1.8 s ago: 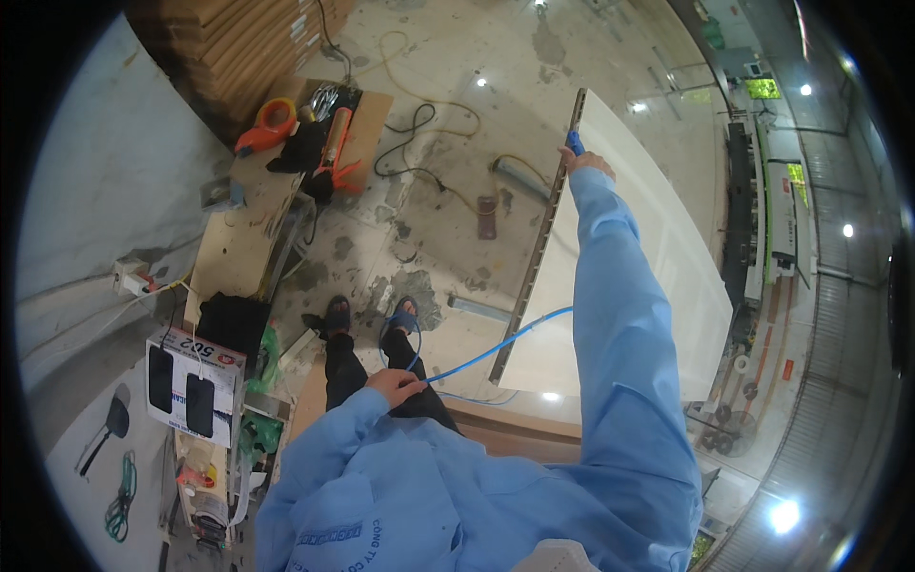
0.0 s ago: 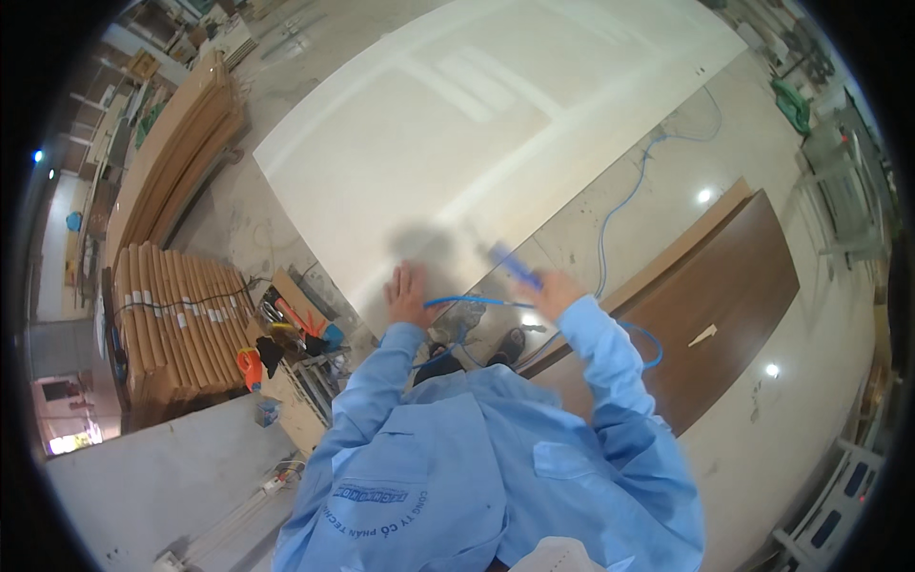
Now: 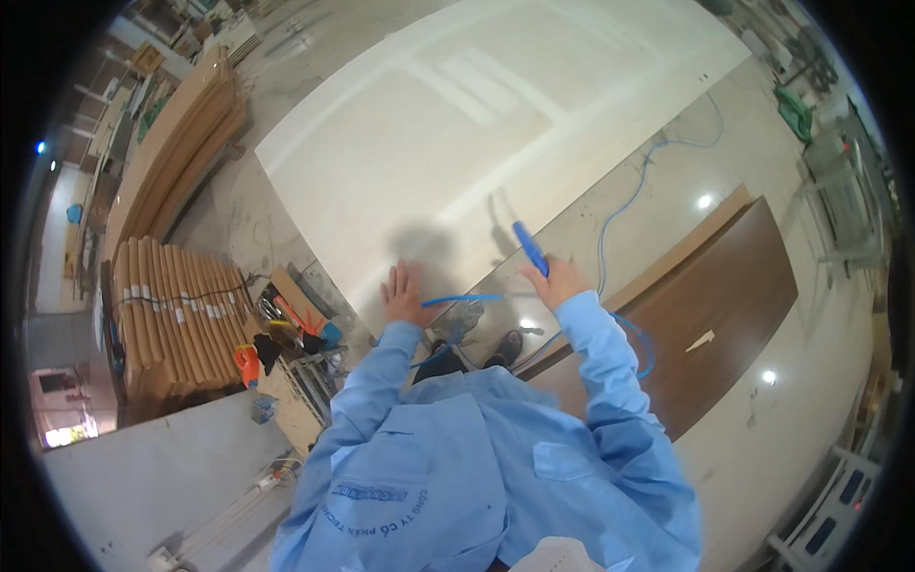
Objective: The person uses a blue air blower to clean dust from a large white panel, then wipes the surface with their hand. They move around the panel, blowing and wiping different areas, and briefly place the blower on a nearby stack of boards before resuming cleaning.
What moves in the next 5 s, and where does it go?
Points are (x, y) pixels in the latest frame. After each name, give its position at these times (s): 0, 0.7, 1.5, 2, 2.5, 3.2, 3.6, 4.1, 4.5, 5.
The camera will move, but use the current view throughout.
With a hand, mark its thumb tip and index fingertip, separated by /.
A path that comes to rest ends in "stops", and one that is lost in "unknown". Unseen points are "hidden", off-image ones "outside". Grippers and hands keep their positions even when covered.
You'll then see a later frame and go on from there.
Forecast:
blue air blow gun: (530, 249) (428, 230) (476, 212) (634, 230) (671, 184) (615, 104) (589, 75) (602, 95) (619, 121) (612, 131)
blue air hose: (466, 299) (466, 304) (505, 276) (595, 253) (640, 176) (642, 134) (642, 108) hidden hidden hidden
left hand: (441, 303)/(418, 263) (457, 304)/(425, 264) (456, 301)/(441, 265) (572, 283)/(579, 277) (569, 201)/(556, 168) (502, 92)/(475, 78) (489, 79)/(467, 64) (489, 102)/(463, 93) (488, 151)/(459, 149) (502, 190)/(469, 200)
right hand: (506, 295)/(527, 297) (433, 241)/(461, 229) (484, 212)/(510, 219) (649, 239)/(656, 255) (673, 190)/(677, 209) (619, 107)/(637, 118) (594, 79)/(609, 86) (609, 98)/(621, 94) (634, 126)/(641, 123) (635, 135)/(629, 124)

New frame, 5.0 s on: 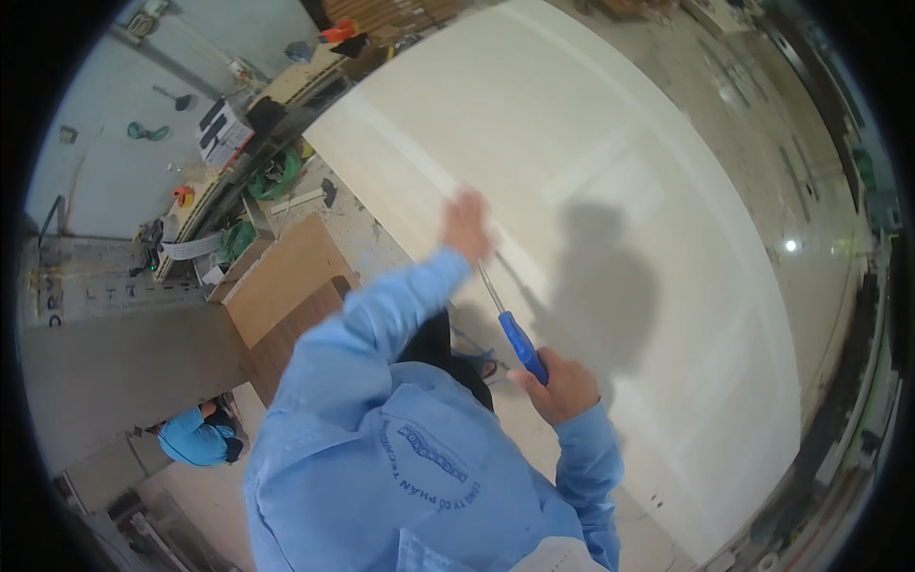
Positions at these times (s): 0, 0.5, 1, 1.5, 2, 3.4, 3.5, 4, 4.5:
blue air blow gun: (522, 345) (456, 221) (500, 152) (594, 118) (596, 121) (677, 212) (693, 257) (593, 439) (548, 504)
blue air hose: hidden hidden (485, 247) (522, 159) (540, 152) (577, 347) (583, 357) (528, 430) (541, 485)
right hand: (509, 374)/(542, 375) (448, 244)/(480, 244) (488, 161)/(508, 174) (571, 106)/(584, 142) (575, 114)/(588, 141) (674, 214)/(671, 247) (672, 254)/(663, 286) (584, 443)/(566, 452) (548, 522)/(546, 523)

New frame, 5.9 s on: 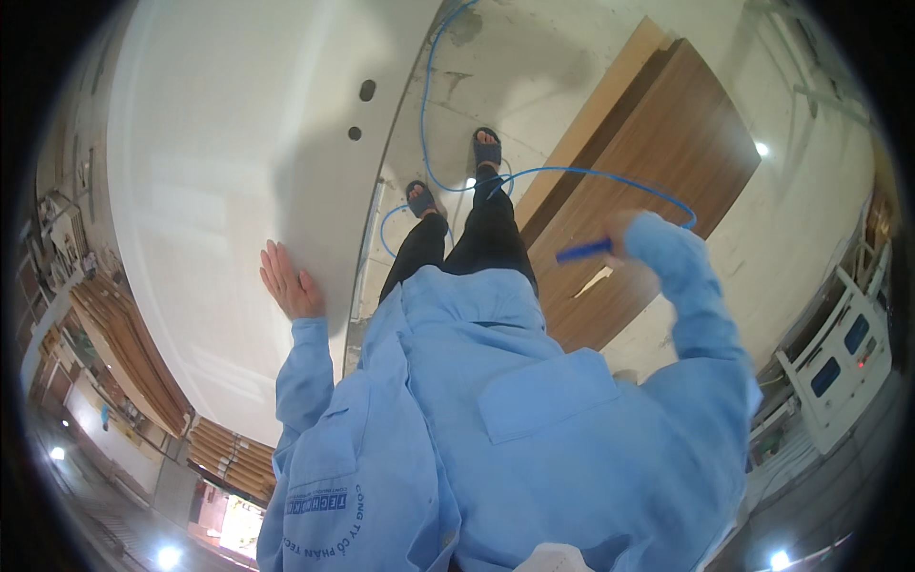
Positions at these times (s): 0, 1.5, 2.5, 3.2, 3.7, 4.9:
blue air blow gun: (583, 252) (674, 254) (502, 214) (559, 177) (434, 160) (167, 134)
blue air hose: (586, 172) (670, 101) (515, 104) (537, 104) (439, 96) (214, 189)
left hand: (303, 268)/(279, 245) (299, 267)/(270, 246) (302, 268)/(272, 247) (307, 267)/(277, 249) (329, 188)/(282, 174) (148, 175)/(133, 196)
right hand: (617, 265)/(615, 258) (705, 255)/(695, 249) (539, 207)/(537, 194) (591, 167)/(593, 156) (451, 195)/(467, 149) (164, 159)/(195, 122)

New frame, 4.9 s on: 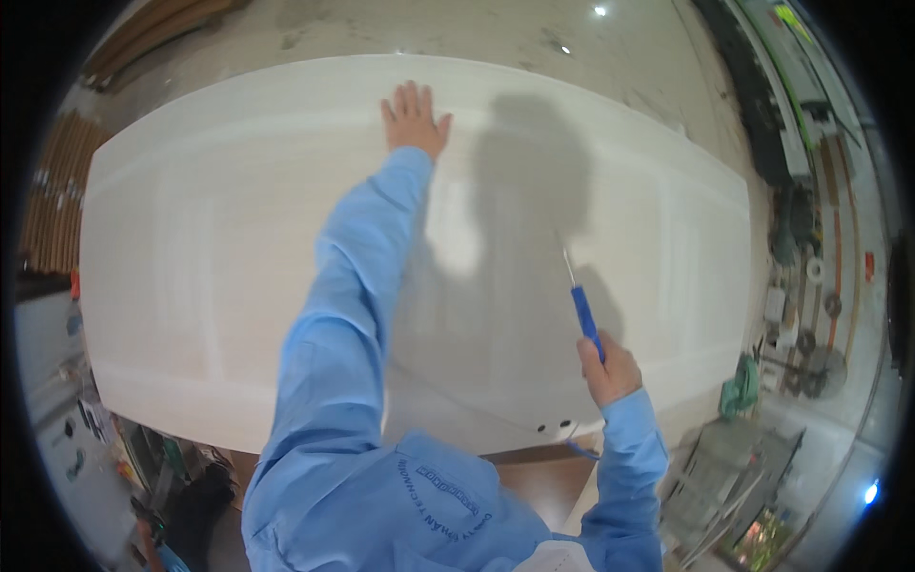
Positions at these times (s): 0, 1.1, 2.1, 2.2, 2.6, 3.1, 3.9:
blue air blow gun: (586, 320) (590, 484) (698, 427) (710, 424) (723, 412) (745, 387) (752, 363)
blue air hose: (582, 450) (568, 485) (704, 410) (706, 409) (730, 411) (756, 372) (762, 335)
left hand: (458, 124)/(436, 92) (514, 398)/(530, 371) (702, 366)/(714, 347) (710, 367)/(723, 349) (719, 355)/(729, 337) (718, 374)/(725, 356) (705, 370)/(697, 370)
right hand: (577, 337)/(587, 352) (593, 495)/(588, 487) (701, 436)/(686, 443) (711, 429)/(697, 435) (725, 423)/(714, 422) (749, 397)/(742, 391) (759, 371)/(755, 356)

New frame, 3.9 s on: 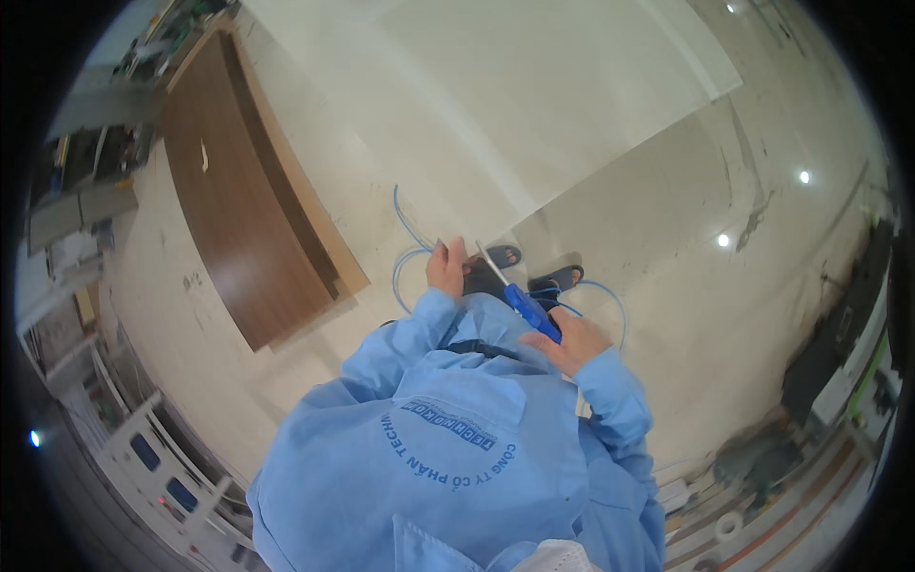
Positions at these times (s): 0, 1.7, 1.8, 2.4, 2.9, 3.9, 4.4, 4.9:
blue air blow gun: (530, 312) (758, 157) (764, 159) (786, 169) (777, 129) outside outside hidden
blue air hose: (603, 289) (719, 234) (725, 236) (783, 230) (819, 194) (748, 12) outside hidden
left hand: (458, 241)/(458, 245) (600, 59)/(577, 27) (578, 35)/(549, 8) (715, 81)/(707, 50) (684, 49)/(663, 20) outside outside outside
right hand: (522, 337)/(556, 331) (733, 185)/(733, 202) (743, 185)/(740, 202) (787, 178)/(781, 198) (790, 143)/(785, 154) (749, 2)/(737, 2) unknown

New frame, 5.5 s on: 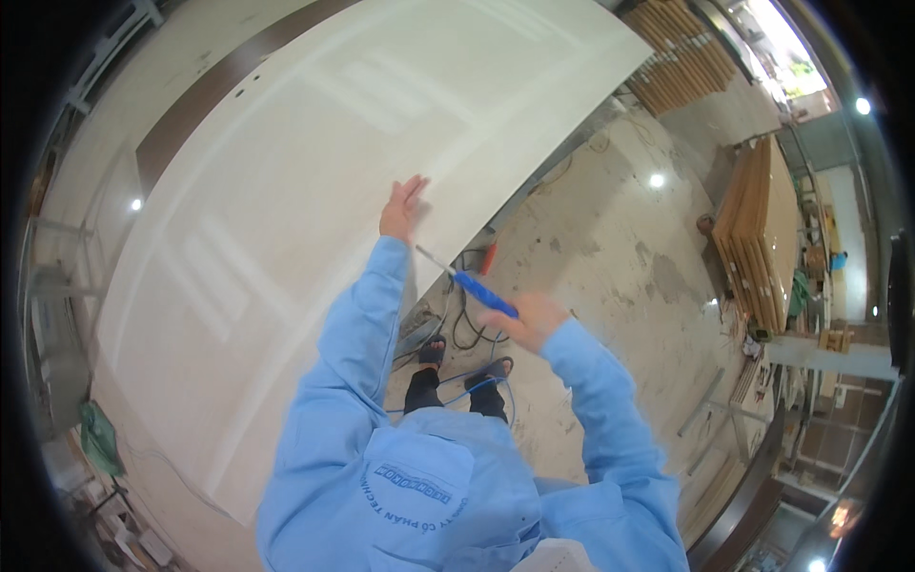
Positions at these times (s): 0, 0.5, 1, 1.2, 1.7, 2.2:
blue air blow gun: (483, 295) (523, 298) (556, 287) (631, 429) (627, 469) (597, 482)
blue air hose: (465, 378) (502, 373) (547, 356) (595, 335) (622, 406) (632, 416)
left hand: (410, 191)/(422, 182) (454, 219)/(472, 214) (449, 253)/(451, 217) (430, 269)/(438, 231) (422, 255)/(430, 220) (426, 252)/(435, 220)
right hand: (483, 320)/(507, 325) (525, 318)/(540, 323) (562, 321)/(569, 318) (632, 424)/(630, 408) (634, 487)/(635, 478) (612, 489)/(612, 484)

